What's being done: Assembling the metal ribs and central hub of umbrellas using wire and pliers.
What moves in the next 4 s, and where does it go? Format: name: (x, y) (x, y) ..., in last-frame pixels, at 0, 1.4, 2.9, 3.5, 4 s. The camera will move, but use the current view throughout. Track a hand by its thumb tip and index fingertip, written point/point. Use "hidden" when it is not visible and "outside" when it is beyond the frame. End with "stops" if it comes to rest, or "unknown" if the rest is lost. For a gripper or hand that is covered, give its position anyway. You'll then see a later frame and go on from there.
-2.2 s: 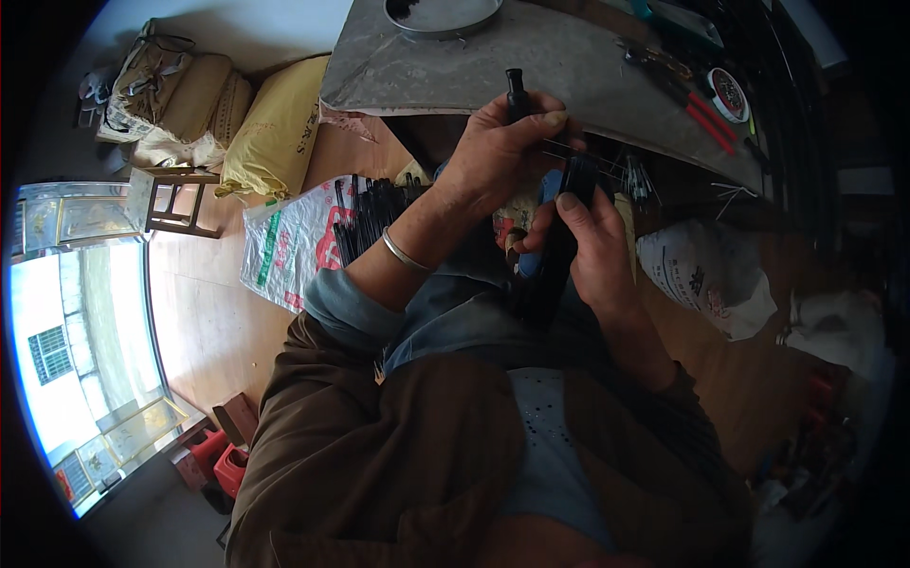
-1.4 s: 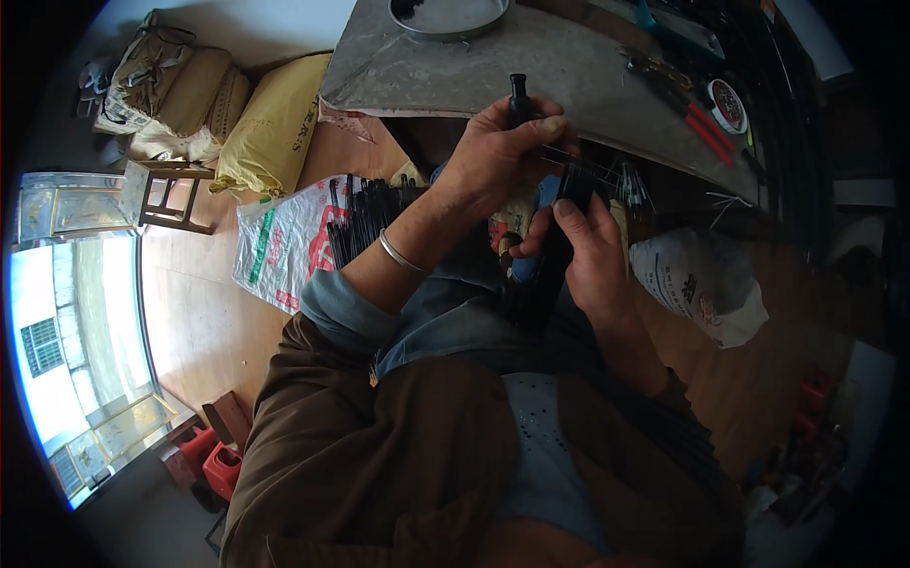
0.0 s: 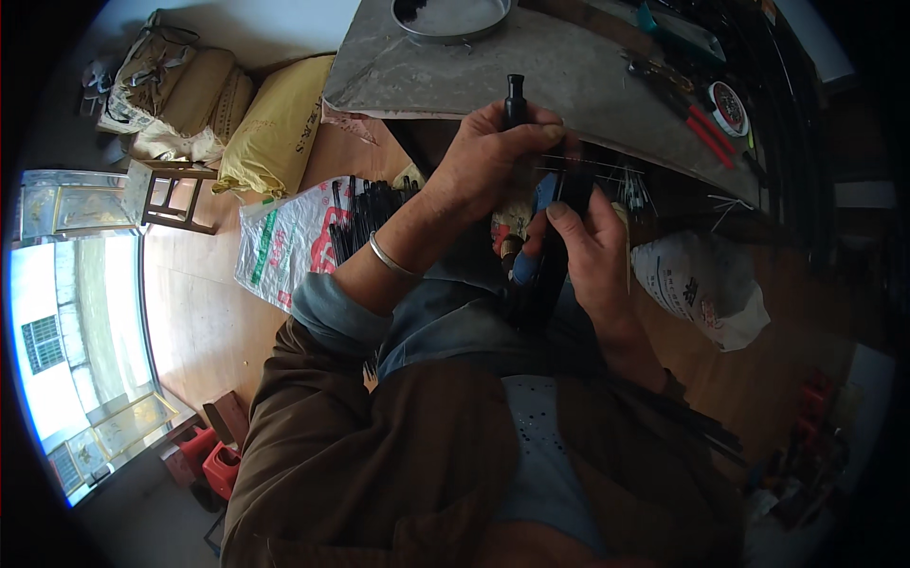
bundle of black umbrella ribs: (549, 256) (552, 259) (559, 271) stops
black plastic umbrella hub: (515, 99) (528, 145) (528, 164) (532, 167) (596, 115)
left hand: (550, 131)/(559, 123) (556, 184)/(561, 163) (557, 191)/(558, 183) (555, 180)/(561, 185) (602, 112)/(601, 165)
right hand: (556, 201)/(550, 197) (551, 212)/(537, 219) (559, 219)/(546, 231) (565, 210)/(564, 188) (560, 209)/(559, 179)

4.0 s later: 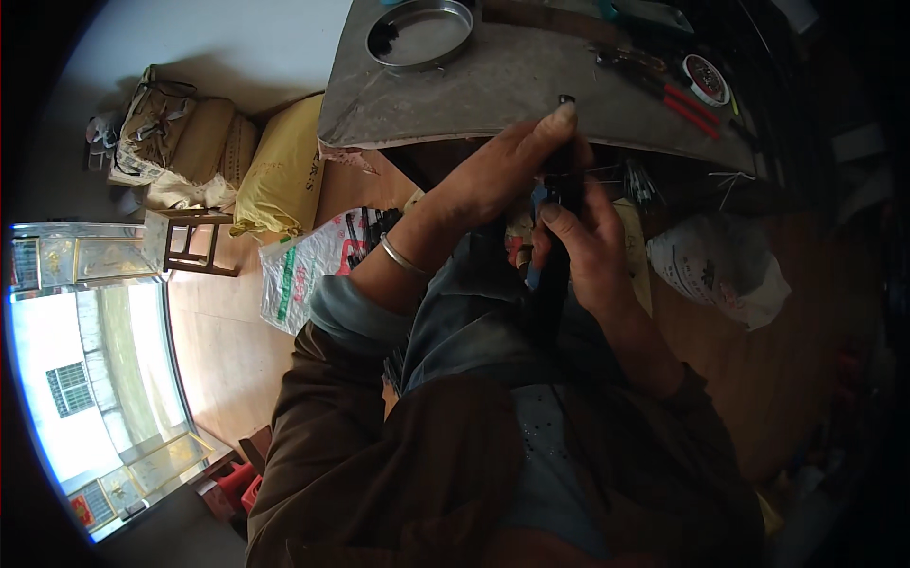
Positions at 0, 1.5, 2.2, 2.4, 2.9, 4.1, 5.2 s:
bundle of black umbrella ribs: (552, 267) (548, 269) (556, 262) (556, 269) (560, 267) (577, 226) (539, 216)
black plastic umbrella hub: (566, 111) (544, 134) (547, 137) (545, 140) (552, 138) (591, 123) (567, 108)
left hand: (568, 106)/(583, 159) (532, 122)/(563, 128) (553, 191)/(539, 161) (553, 194)/(546, 166) (555, 193)/(556, 164) (576, 338)/(604, 248) (559, 160)/(552, 133)
right hand: (546, 207)/(544, 179) (546, 199)/(541, 190) (546, 203)/(542, 187) (542, 209)/(541, 189) (546, 216)/(541, 210) (585, 174)/(572, 173) (554, 175)/(555, 190)

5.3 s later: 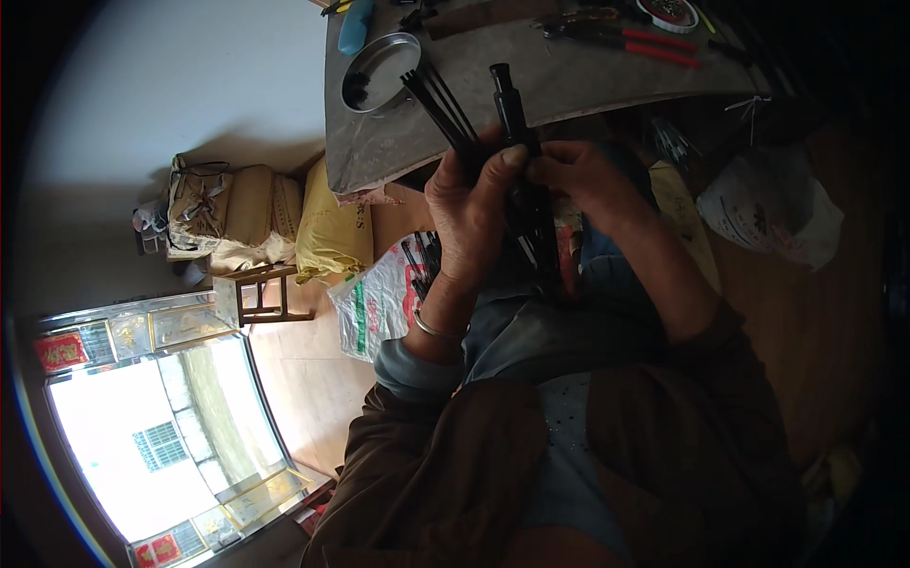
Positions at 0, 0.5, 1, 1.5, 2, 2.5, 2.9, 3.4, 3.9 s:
bundle of black umbrella ribs: (520, 213) (507, 218) (502, 217) (505, 223) (503, 224) (506, 228) (518, 229) (507, 213) (500, 199)
black plastic umbrella hub: (508, 104) (493, 109) (478, 110) (481, 120) (481, 117) (490, 120) (501, 122) (470, 117) (471, 123)
left hand: (513, 155)/(501, 130) (509, 150)/(512, 139) (489, 155)/(493, 139) (496, 168)/(498, 148) (483, 159)/(497, 139) (487, 166)/(510, 144) (494, 164)/(528, 149) (473, 151)/(505, 140) (475, 158)/(490, 127)
right hand: (521, 165)/(532, 181) (510, 173)/(529, 186) (505, 177)/(518, 191) (512, 179)/(517, 186) (505, 183)/(522, 184) (507, 184)/(495, 147) (516, 192)/(499, 154) (521, 159)/(524, 137) (556, 121)/(552, 119)

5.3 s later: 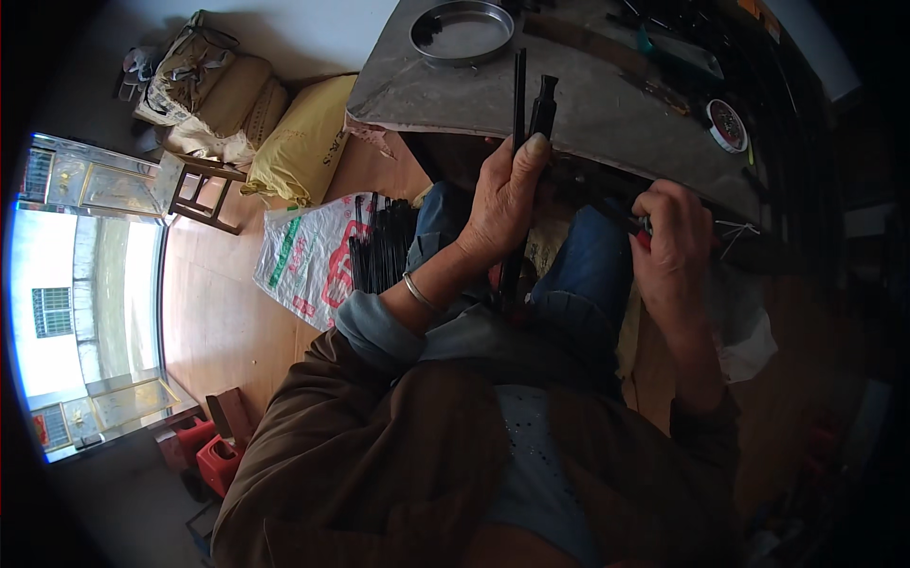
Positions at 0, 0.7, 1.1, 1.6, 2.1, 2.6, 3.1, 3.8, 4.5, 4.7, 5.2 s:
bundle of black umbrella ribs: (520, 199) (546, 171) (532, 185) (508, 211) (528, 219) (538, 219) (534, 211) (541, 209) (542, 204) (532, 203) (532, 202)
black plastic umbrella hub: (543, 109) (573, 111) (562, 121) (545, 123) (562, 144) (574, 153) (568, 143) (577, 137) (576, 134) (557, 127) (563, 133)
red-handled pliers: (640, 227) hidden hidden (602, 250) (617, 267) (627, 293) (616, 288) (636, 265) (627, 254) (661, 254) (614, 161)
left hand: (538, 135)/(548, 168) (563, 143)/(568, 175) (552, 150)/(563, 178) (532, 144)/(550, 180) (544, 163)/(561, 202) (553, 170)/(579, 215) (548, 161)/(574, 212) (562, 155)/(578, 198) (561, 150)/(580, 191) (542, 154)/(568, 182) (539, 152)/(561, 198)
right hand: (637, 232)/(642, 207) (627, 268)/(619, 234) (623, 269)/(622, 245) (623, 271)/(617, 280) (611, 295)/(606, 280) (626, 302)/(592, 309) (585, 294)/(588, 331) (613, 290)/(636, 294) (614, 282)/(625, 271) (640, 259)/(657, 233) (567, 197)/(604, 177)

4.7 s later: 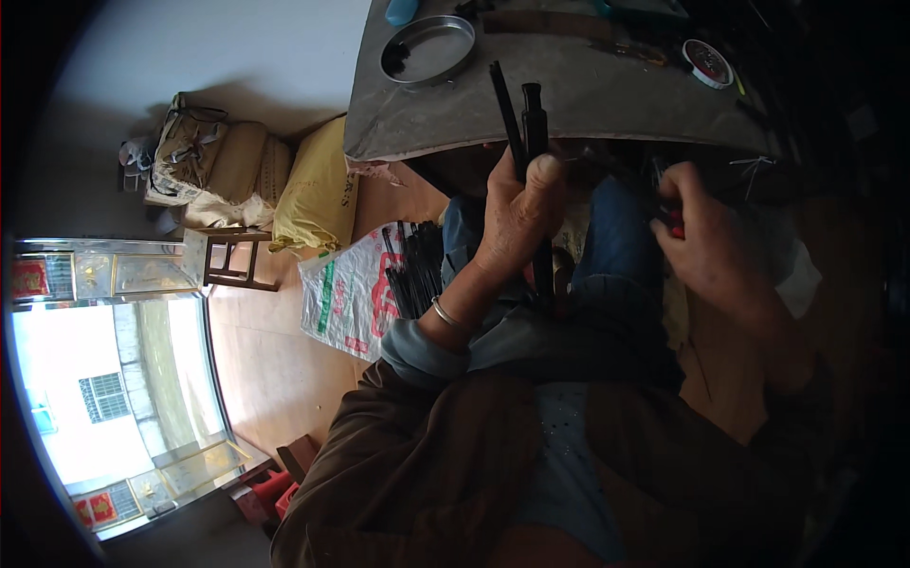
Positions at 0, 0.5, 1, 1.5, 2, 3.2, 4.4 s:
bundle of black umbrella ribs: (533, 199) (532, 198) (525, 198) (527, 196) (534, 192) (512, 197) (535, 201)
black plastic umbrella hub: (535, 119) (541, 124) (532, 121) (526, 119) (540, 118) (523, 109) (565, 127)
red-handled pliers: (671, 213) (593, 137) (616, 140) (635, 193) (620, 251) (631, 210) (636, 261)
left hand: (525, 151)/(563, 168) (523, 149)/(560, 186) (520, 148)/(557, 168) (549, 145)/(560, 173) (556, 152)/(565, 173) (525, 122)/(549, 156) (557, 149)/(577, 187)
right hand: (655, 223)/(664, 192) (564, 183)/(593, 154) (592, 178)/(609, 161) (654, 206)/(649, 183) (624, 266)/(608, 245) (648, 239)/(648, 205) (659, 260)/(653, 317)

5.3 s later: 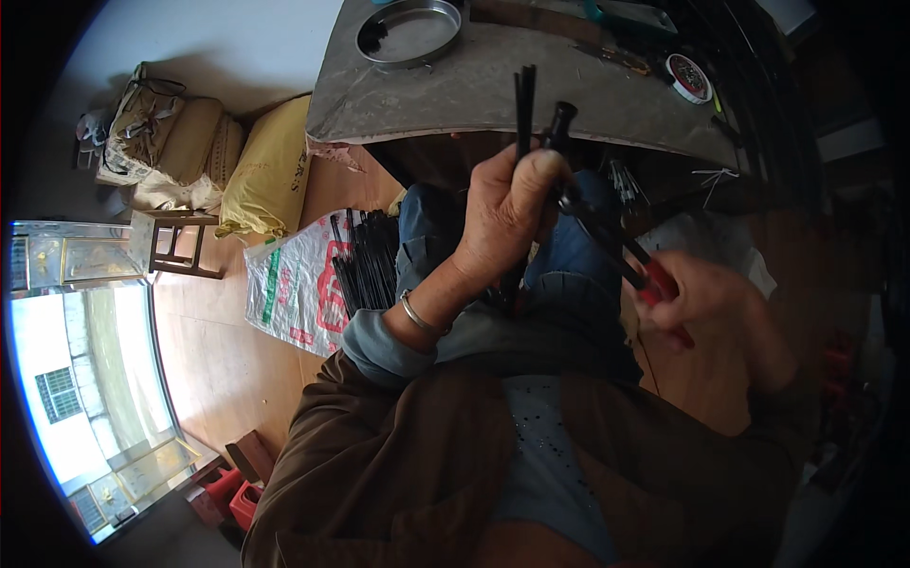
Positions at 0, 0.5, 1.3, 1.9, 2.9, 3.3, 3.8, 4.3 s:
bundle of black umbrella ribs: (519, 199) (517, 200) (500, 189) (504, 187) (511, 182) (513, 172) (515, 166) (526, 172)
black plastic umbrella hub: (559, 128) (559, 126) (534, 108) (541, 104) (537, 92) (523, 87) (521, 86) (540, 94)
red-handled pliers: (626, 258) (625, 253) (598, 250) (599, 247) (653, 169) (689, 64) (681, 63) (714, 56)
left hand: (554, 148)/(566, 180) (554, 149)/(566, 176) (510, 117)/(551, 166) (515, 112)/(556, 167) (514, 94)/(550, 143) (510, 87)/(539, 127) (511, 88)/(538, 127) (525, 99)/(555, 140)
right hand: (657, 316)/(644, 306) (653, 301)/(651, 303) (613, 266)/(575, 271) (606, 263)/(581, 288) (645, 180)/(640, 174) (689, 71)/(694, 72) (686, 70)/(692, 71) (695, 54)/(698, 67)

